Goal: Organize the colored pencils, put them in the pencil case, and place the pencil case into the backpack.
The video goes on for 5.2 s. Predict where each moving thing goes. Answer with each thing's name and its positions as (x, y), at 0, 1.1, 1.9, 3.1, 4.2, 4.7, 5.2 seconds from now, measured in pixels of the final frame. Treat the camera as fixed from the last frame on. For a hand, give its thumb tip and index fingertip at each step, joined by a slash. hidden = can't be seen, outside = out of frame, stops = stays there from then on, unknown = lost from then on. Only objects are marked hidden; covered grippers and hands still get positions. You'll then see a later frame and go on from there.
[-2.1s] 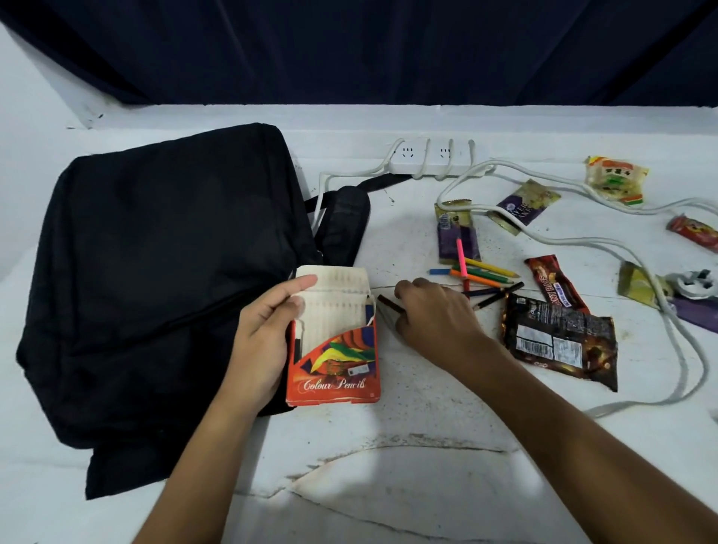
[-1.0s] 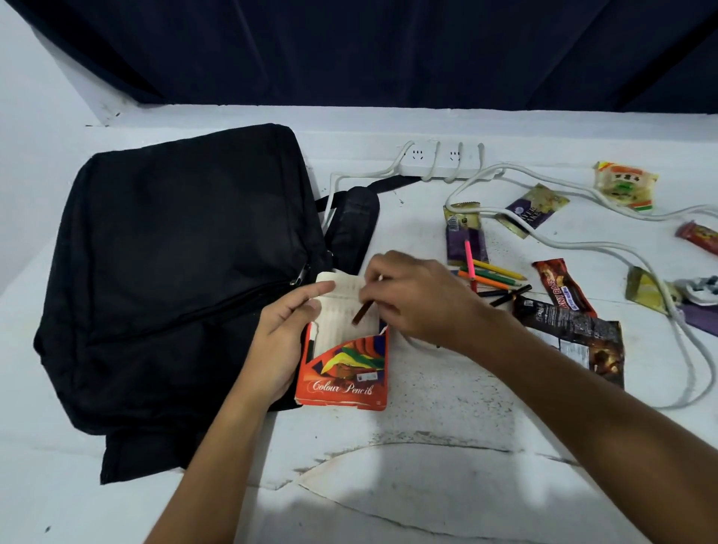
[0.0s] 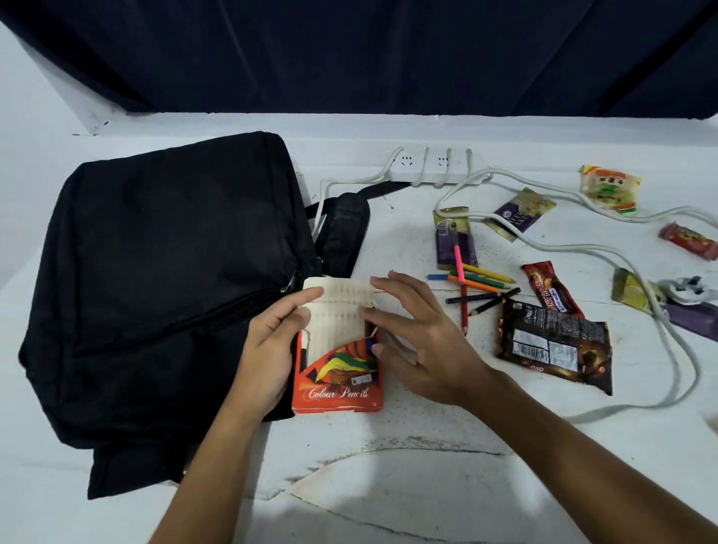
red colour pencil box: (338, 350) (388, 319) stops
brown pencil: (369, 326) hidden (415, 290) hidden (416, 297) hidden hidden
pink pencil: (459, 264) (421, 254) (408, 290) (412, 298) (411, 296) stops
yellow pencil: (488, 274) hidden hidden (406, 282) (404, 295) (405, 292) (405, 289)
blue pencil: (444, 277) (444, 277) (444, 277) (444, 277) (435, 254) (399, 281) (399, 291)
left hand: (300, 310)/(323, 293) (362, 278)/(384, 267) (355, 273)/(375, 261) (357, 278)/(378, 265) stops
right hand: (375, 340)/(363, 319) (417, 243)/(421, 243) (463, 255)/(458, 241) (422, 289)/(399, 281) (436, 252)/(435, 257) (399, 291)/(390, 291) (399, 311)/(392, 299)

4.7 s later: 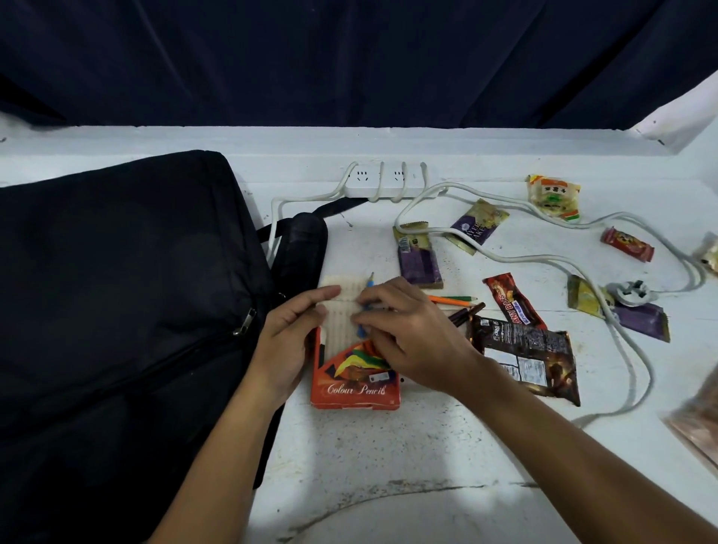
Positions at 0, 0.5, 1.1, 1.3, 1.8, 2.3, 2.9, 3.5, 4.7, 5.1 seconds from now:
blue pencil: (365, 308) (366, 321) (365, 328) (366, 328) (367, 333) (367, 321) (367, 329) stops
orange pencil: (449, 301) (449, 301) (436, 298) (437, 292) (362, 308) (359, 327) stops
black pencil: (466, 315) (466, 315) (466, 315) (466, 315) (466, 315) (466, 315) (445, 311) (427, 308) (354, 330) (353, 330)
dark purple pencil: (457, 314) (457, 314) (457, 314) (457, 314) (457, 314) (457, 314) (457, 314) (457, 314) (457, 314) (439, 325)
right hand: (367, 322)/(357, 321) (368, 345)/(359, 330) (449, 299)/(437, 286) (445, 292)/(437, 287) (372, 308)/(358, 314) (382, 335)/(355, 327) (451, 321)/(425, 302) (425, 307)/(418, 295) (366, 345)/(355, 336) (464, 339)/(447, 327)

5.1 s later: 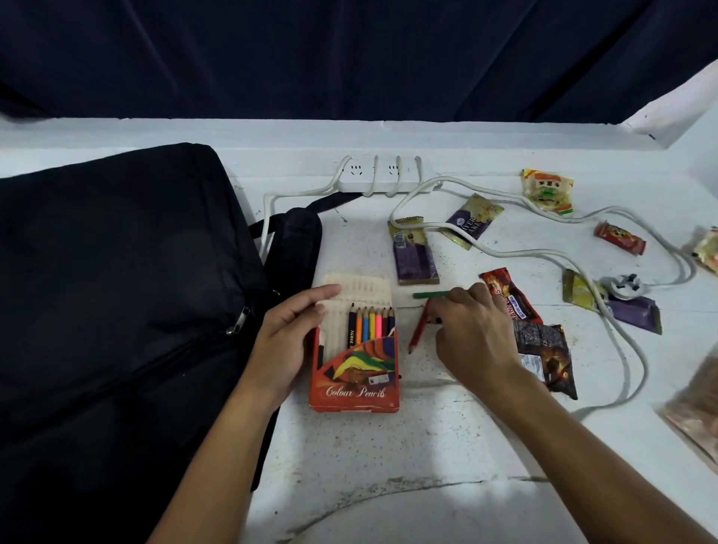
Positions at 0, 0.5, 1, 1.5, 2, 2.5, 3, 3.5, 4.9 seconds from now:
red colour pencil box: (355, 349) (355, 350) (355, 353) (356, 347) (355, 349) (356, 350) (356, 346) (356, 353) (358, 369)
dark purple pencil: (438, 321) (391, 289) (346, 336) (345, 328) (346, 331) (345, 329) (345, 327) (347, 332) hidden
red pencil: (420, 326) (420, 326) (410, 333) (403, 337) (357, 285) (332, 337) (336, 329) (338, 334) hidden
green pencil: (438, 295) (438, 295) (438, 295) (438, 295) (438, 295) (438, 295) (421, 296) (340, 299) (335, 352)
left hand: (320, 306)/(343, 291) (318, 308)/(343, 292) (340, 316)/(347, 290) (337, 322)/(340, 290) (310, 293)/(343, 290) (341, 319)/(340, 288) (338, 324)/(341, 288) (303, 291)/(347, 294) (321, 305)/(350, 294)
right hand: (461, 334)/(444, 322) (409, 272)/(414, 265) (340, 313)/(348, 285) (404, 340)/(398, 335) (380, 259)/(378, 254) (340, 307)/(345, 289) (443, 297)/(432, 293) (355, 289)/(334, 285) (363, 341)/(344, 328)

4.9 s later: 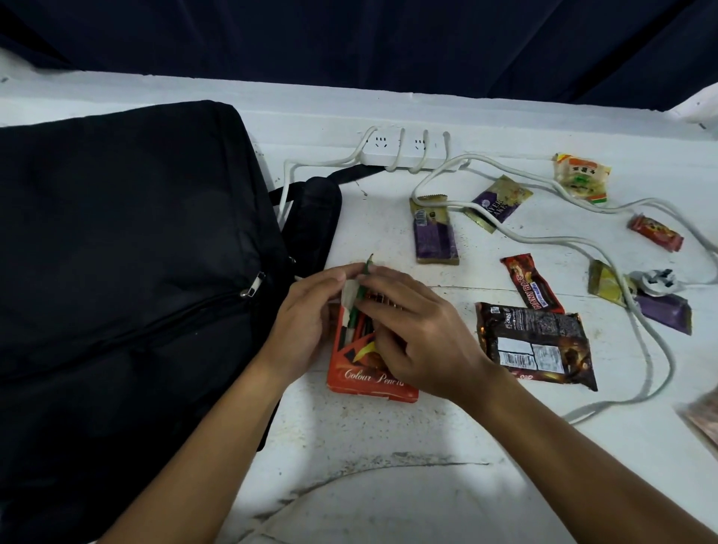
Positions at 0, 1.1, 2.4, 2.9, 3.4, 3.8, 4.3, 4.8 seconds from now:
red colour pencil box: (370, 342) (379, 312) (375, 315) (374, 316) (371, 317) (368, 318) (366, 321) (365, 323)
yellow pencil: hidden (395, 291) (392, 293) (390, 293) (387, 295) (385, 294) stops
blue pencil: hidden (389, 292) (385, 295) (383, 295) (380, 292) (377, 292) stops
orange pencil: hidden (381, 293) (379, 296) (376, 292) (374, 290) (371, 291) (368, 293) (365, 295)
black pencil: hidden (375, 294) (371, 292) (370, 287) (367, 288) (365, 289) (361, 293) (359, 294)
dark purple pencil: hidden (368, 295) (365, 288) (364, 288) (360, 290) (357, 292) (354, 295) (351, 296)
red pencil: hidden (361, 297) (359, 289) (356, 289) (353, 292) (350, 294) (347, 296) (345, 297)
green pencil: (351, 320) (352, 299) (351, 290) (349, 292) (346, 293) (344, 295) (333, 291) (331, 292)
left hand: (337, 275)/(367, 267) (353, 295)/(354, 249) (368, 301)/(358, 256) (376, 300)/(358, 258) (379, 301)/(356, 259) (383, 300)/(356, 259) (387, 301)/(350, 260) (393, 299)/(351, 263)
right hand: (378, 314)/(359, 300) (412, 300)/(414, 288) (408, 301)/(409, 292) (405, 302)/(409, 292) (402, 303)/(407, 292) (397, 305)/(405, 292) stops

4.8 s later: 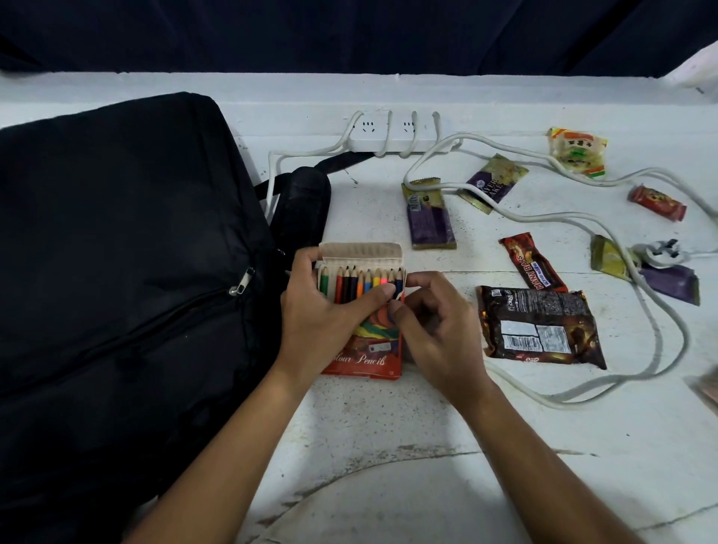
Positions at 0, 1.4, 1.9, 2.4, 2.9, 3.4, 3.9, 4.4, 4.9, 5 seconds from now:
red colour pencil box: (361, 314) (398, 370) (241, 383) (211, 304) (104, 165) (99, 143) (66, 255) (5, 147) (42, 177) (36, 177)
black backpack: (126, 297) (126, 297) (126, 297) (125, 304) (130, 312) (164, 304) (155, 292) (131, 259) (137, 268) (138, 268)
left hand: (389, 287)/(343, 252) (428, 283)/(427, 254) outside/(8, 332) (135, 410)/(129, 413) outside (145, 326)/(101, 249) outside outside outside outside
right hand: (393, 299)/(398, 283) (488, 414)/(394, 322) (304, 427)/(268, 325) (218, 351)/(243, 290) (102, 208)/(136, 170) (109, 176)/(136, 149) (96, 283)/(99, 238) (4, 156)/(46, 118) (60, 181)/(100, 158) (73, 223)/(104, 206)

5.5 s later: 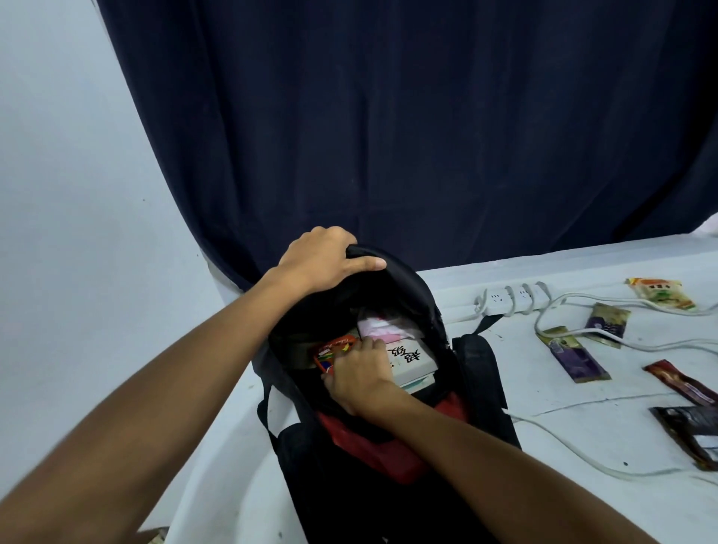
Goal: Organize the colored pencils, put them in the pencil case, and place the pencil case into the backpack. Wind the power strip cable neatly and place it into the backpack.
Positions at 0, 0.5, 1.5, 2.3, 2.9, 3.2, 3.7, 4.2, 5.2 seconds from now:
black backpack: (376, 415) (377, 413) (379, 416) (370, 445) (342, 418) stops
white power strip with cable: (516, 298) (516, 298) (516, 298) (516, 298) (516, 298) (516, 298) (510, 299) (530, 245) (714, 225)
left hand: (386, 260)/(344, 268) (383, 264)/(342, 270) (388, 272)/(344, 278) (430, 460)/(387, 432) (539, 335)/(513, 351) (505, 307)/(489, 299) (491, 307)/(498, 304) (513, 263)/(517, 258) outside/(705, 201)
right hand: (328, 369)/(351, 352) (333, 355)/(348, 350) (320, 358)/(342, 338) (434, 422)/(419, 378) (558, 365)/(546, 349) (572, 313)/(555, 299) (526, 306)/(517, 287) (539, 264)/(547, 243) outside

